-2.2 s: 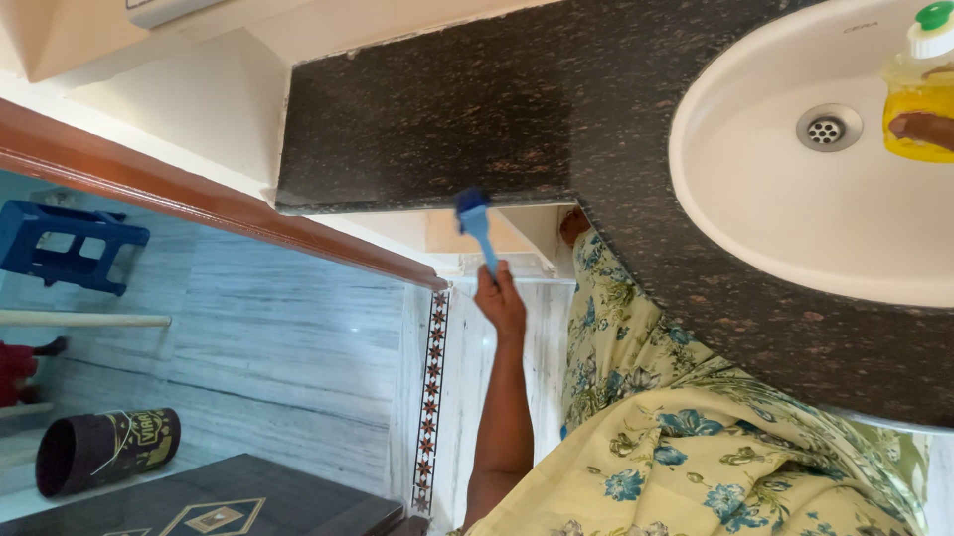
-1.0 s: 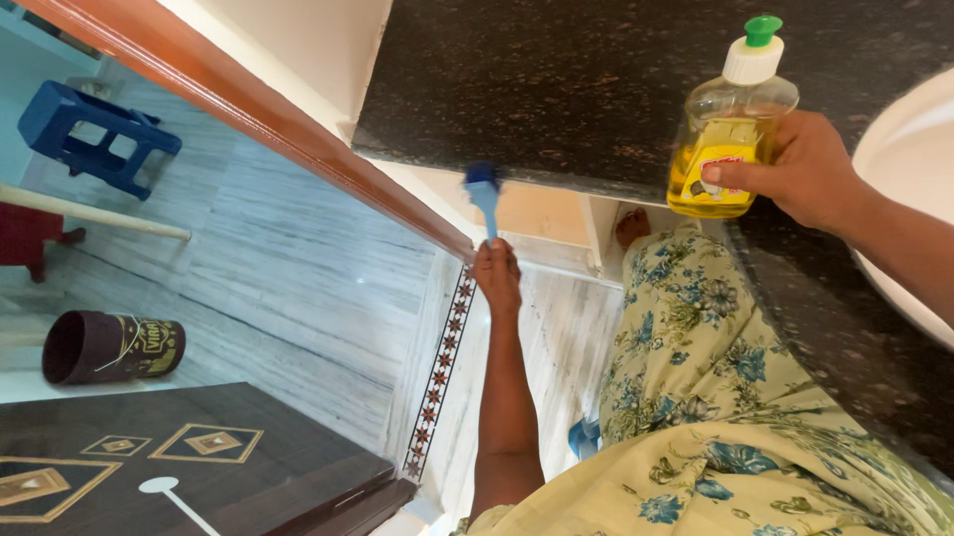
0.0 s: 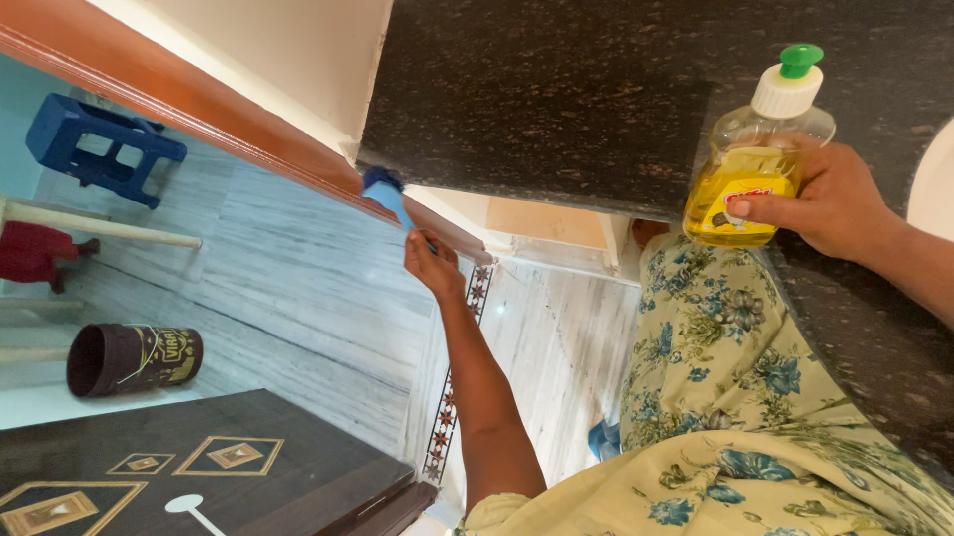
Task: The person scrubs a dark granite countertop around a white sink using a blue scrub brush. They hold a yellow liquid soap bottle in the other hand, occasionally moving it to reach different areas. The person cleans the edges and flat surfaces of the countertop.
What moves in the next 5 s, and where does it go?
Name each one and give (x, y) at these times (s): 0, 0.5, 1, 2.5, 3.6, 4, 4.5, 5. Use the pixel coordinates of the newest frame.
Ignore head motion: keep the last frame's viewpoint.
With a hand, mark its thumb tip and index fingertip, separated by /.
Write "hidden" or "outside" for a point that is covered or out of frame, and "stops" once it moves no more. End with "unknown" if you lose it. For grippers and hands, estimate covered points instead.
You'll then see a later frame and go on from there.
blue scrub brush: (396, 207) (382, 212) (470, 221) (649, 232) (680, 320) (705, 347) (658, 272) (720, 258)
yellow liquid soap bottle: (754, 164) (738, 172) (728, 161) outside outside outside stops
left hand: (409, 232)/(431, 240) (404, 231)/(423, 238) (486, 246)/(505, 256) (640, 262)/(647, 288) (666, 346)/(668, 376) (687, 375)/(677, 403) (629, 295)/(616, 285) (690, 282)/(689, 248)
right hand: (736, 212)/(735, 169) (726, 213)/(721, 174) (716, 201)/(707, 170) (933, 213)/(935, 169) (939, 216)/(942, 152) (941, 196)/(949, 148) (949, 189)/outside (940, 190)/outside

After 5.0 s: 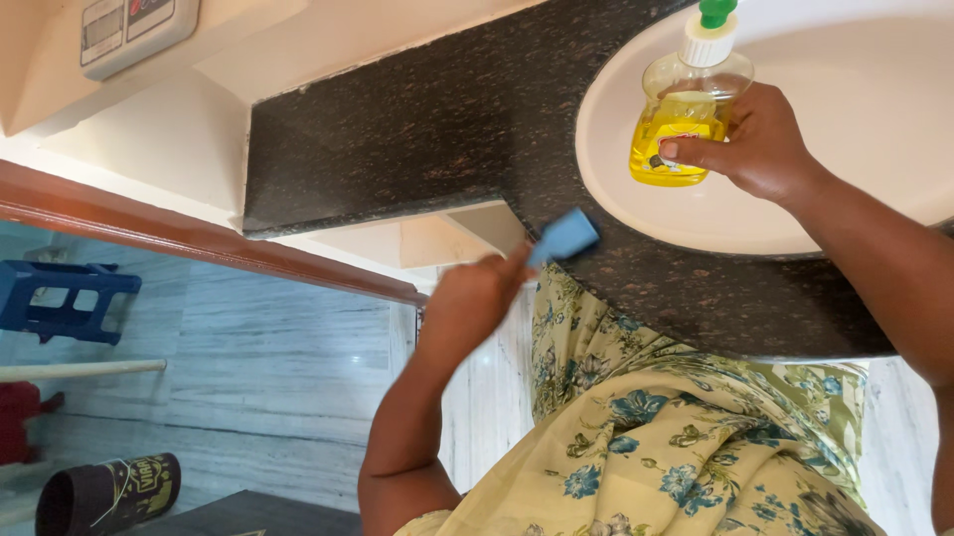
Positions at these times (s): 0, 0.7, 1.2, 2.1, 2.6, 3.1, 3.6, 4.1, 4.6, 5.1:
blue scrub brush: (547, 249) (614, 278) (545, 189) (573, 272) (496, 187) (496, 181) (617, 299) (534, 170) (576, 116) (643, 258)
yellow liquid soap bottle: (686, 110) (691, 102) (695, 104) (698, 108) (700, 107) (699, 110) (698, 111) (701, 111) (714, 103) (704, 101)
left hand: (530, 276)/(524, 248) (578, 297)/(577, 265) (537, 221)/(529, 198) (544, 281)/(543, 257) (485, 217)/(478, 199) (485, 220)/(482, 192) (574, 318)/(594, 293) (520, 206)/(522, 180) (555, 151)/(561, 123) (607, 281)/(619, 254)
right hand: (667, 152)/(666, 106) (673, 150)/(673, 110) (677, 148)/(676, 99) (682, 152)/(679, 103) (680, 154)/(678, 109) (679, 155)/(677, 109) (678, 157)/(676, 109) (684, 158)/(681, 108) (689, 152)/(693, 99) (685, 148)/(686, 92)

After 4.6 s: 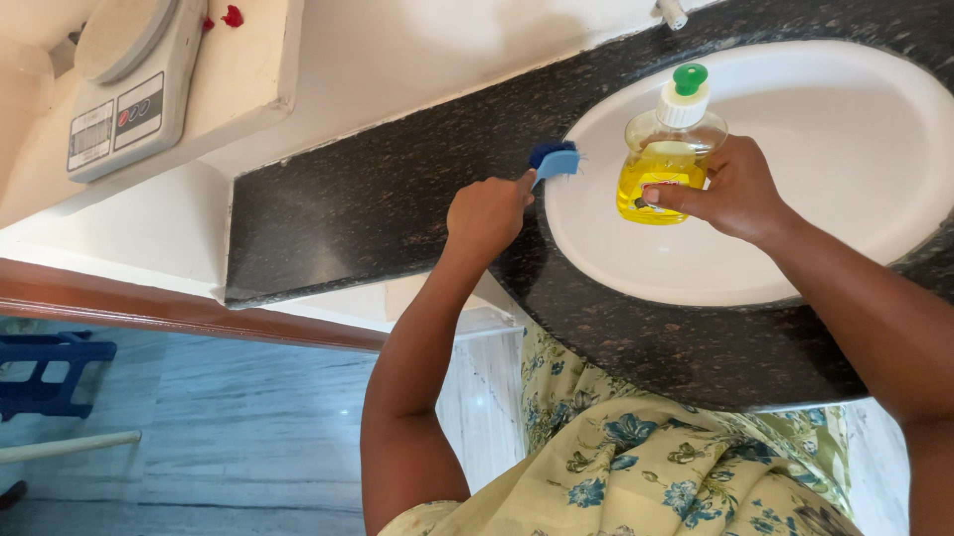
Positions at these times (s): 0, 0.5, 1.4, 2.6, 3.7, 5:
blue scrub brush: (546, 170) (616, 300) (575, 371) (598, 318) (583, 336) (778, 431)
yellow liquid soap bottle: (666, 158) (657, 156) (664, 162) (706, 166) (689, 189) (684, 170)
left hand: (528, 203)/(532, 176) (585, 324)/(594, 297) (533, 395)/(540, 357) (584, 369)/(596, 335) (569, 384)/(579, 349) (592, 283)/(592, 272)
right hand: (649, 201)/(648, 154) (644, 198)/(641, 149) (645, 193)/(649, 154) (681, 199)/(689, 157) (692, 206)/(691, 157) (782, 450)/(766, 415)

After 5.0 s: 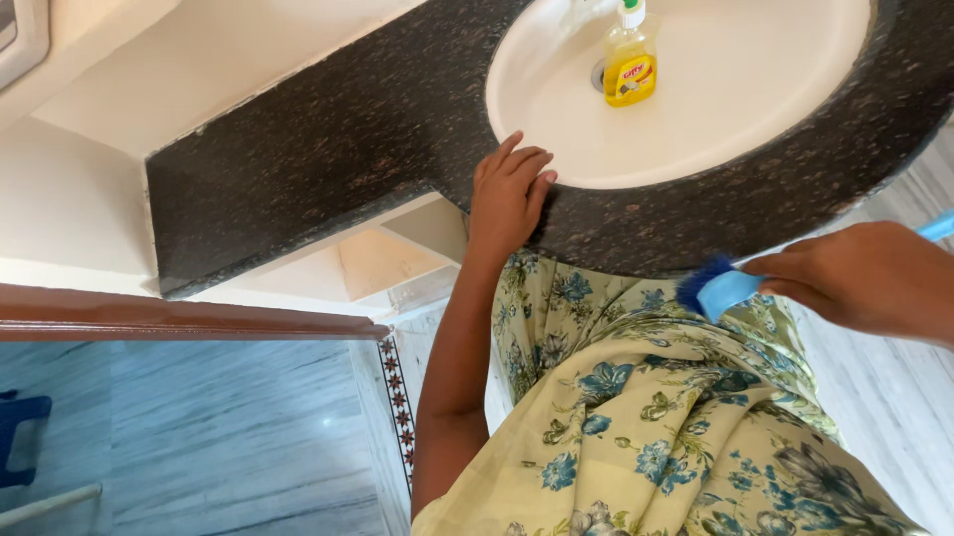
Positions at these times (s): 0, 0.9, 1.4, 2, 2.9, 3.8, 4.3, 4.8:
blue scrub brush: (753, 281) (729, 223) (699, 211) (610, 220) (831, 120) (847, 181) outside (865, 235)
left hand: (554, 174)/(551, 166) (568, 181)/(563, 182) (540, 166)/(555, 177) (538, 161)/(560, 169) (580, 179)/(573, 179) (717, 201)/(692, 187) (714, 207)/(689, 195) (723, 212)/(684, 199)
right hand: (759, 296)/(740, 271) (745, 221)/(704, 212) (709, 209)/(683, 197) (629, 222)/(613, 219) (826, 122)/(810, 109) (872, 196)/(853, 179) outside (926, 244)/(886, 216)

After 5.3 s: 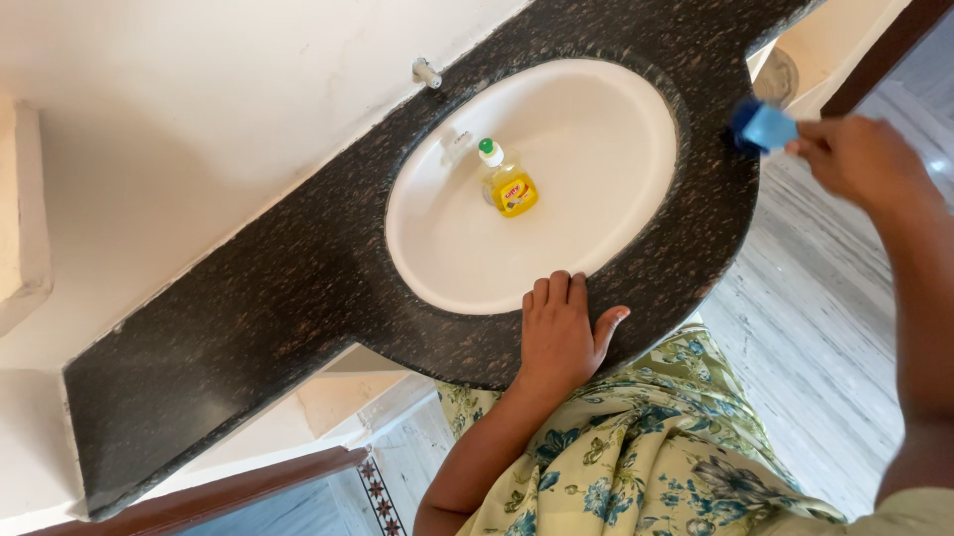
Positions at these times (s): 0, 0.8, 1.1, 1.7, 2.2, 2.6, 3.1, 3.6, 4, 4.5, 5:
blue scrub brush: (786, 134) (787, 104) (804, 177) (706, 54) (737, 90) (560, 42) outside (511, 56) outside outside (619, 4)
left hand: (623, 310)/(578, 278) (635, 321)/(591, 292) (636, 319)/(595, 290) (639, 324)/(597, 295) (606, 323)/(568, 292) (594, 313)/(563, 289) (595, 312)/(564, 288) (596, 311)/(564, 285) (595, 310)/(564, 286) stops
right hand: (794, 150)/(801, 141) (789, 117)/(780, 127) (808, 196)/(795, 210) (729, 55)/(700, 41) (752, 74)/(734, 65) (569, 44)/(557, 43) outside (510, 58)/(528, 48) outside outside (611, 3)/outside

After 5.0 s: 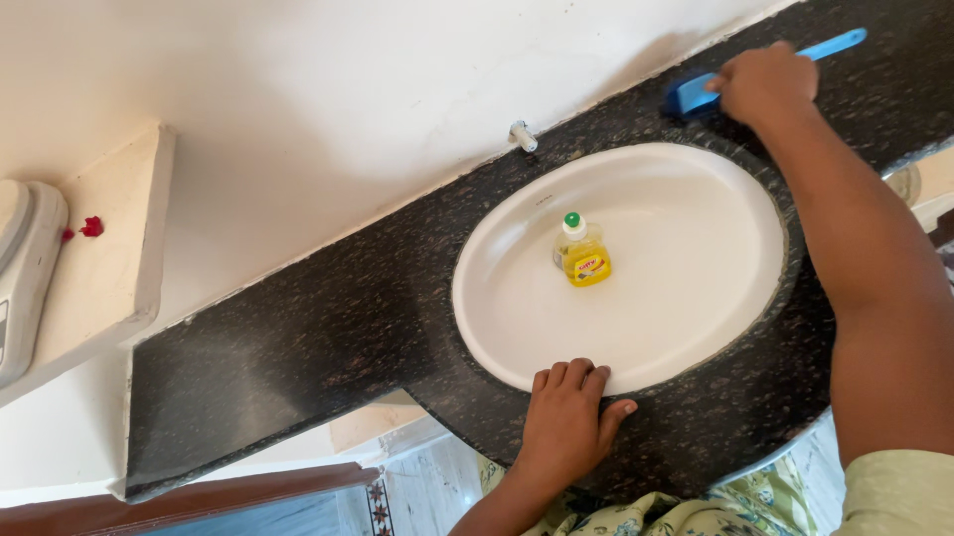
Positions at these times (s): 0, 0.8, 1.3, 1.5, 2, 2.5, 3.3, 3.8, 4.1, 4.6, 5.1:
blue scrub brush: (718, 86) (799, 141) (827, 221) (783, 145) (587, 120) (590, 119) (544, 148) (490, 171) (499, 204) (477, 211) (444, 236)
left hand: (633, 408)/(605, 374) (620, 419)/(594, 386) (606, 394)/(580, 362) (541, 277)/(520, 254) (503, 179)/(496, 160) (494, 174)/(496, 159) (431, 144)/(440, 166) (431, 146)/(434, 170) (432, 145)/(435, 172) (430, 143)/(439, 166) (428, 142)/(438, 158)
right hand: (710, 85)/(727, 82) (787, 143)/(804, 134) (858, 222)/(846, 205) (802, 145)/(803, 136) (605, 112)/(601, 110) (600, 116)/(602, 115) (570, 154)/(535, 145) (506, 168)/(498, 169) (532, 206)/(510, 203) (499, 208)/(492, 220) (465, 219)/(444, 222)

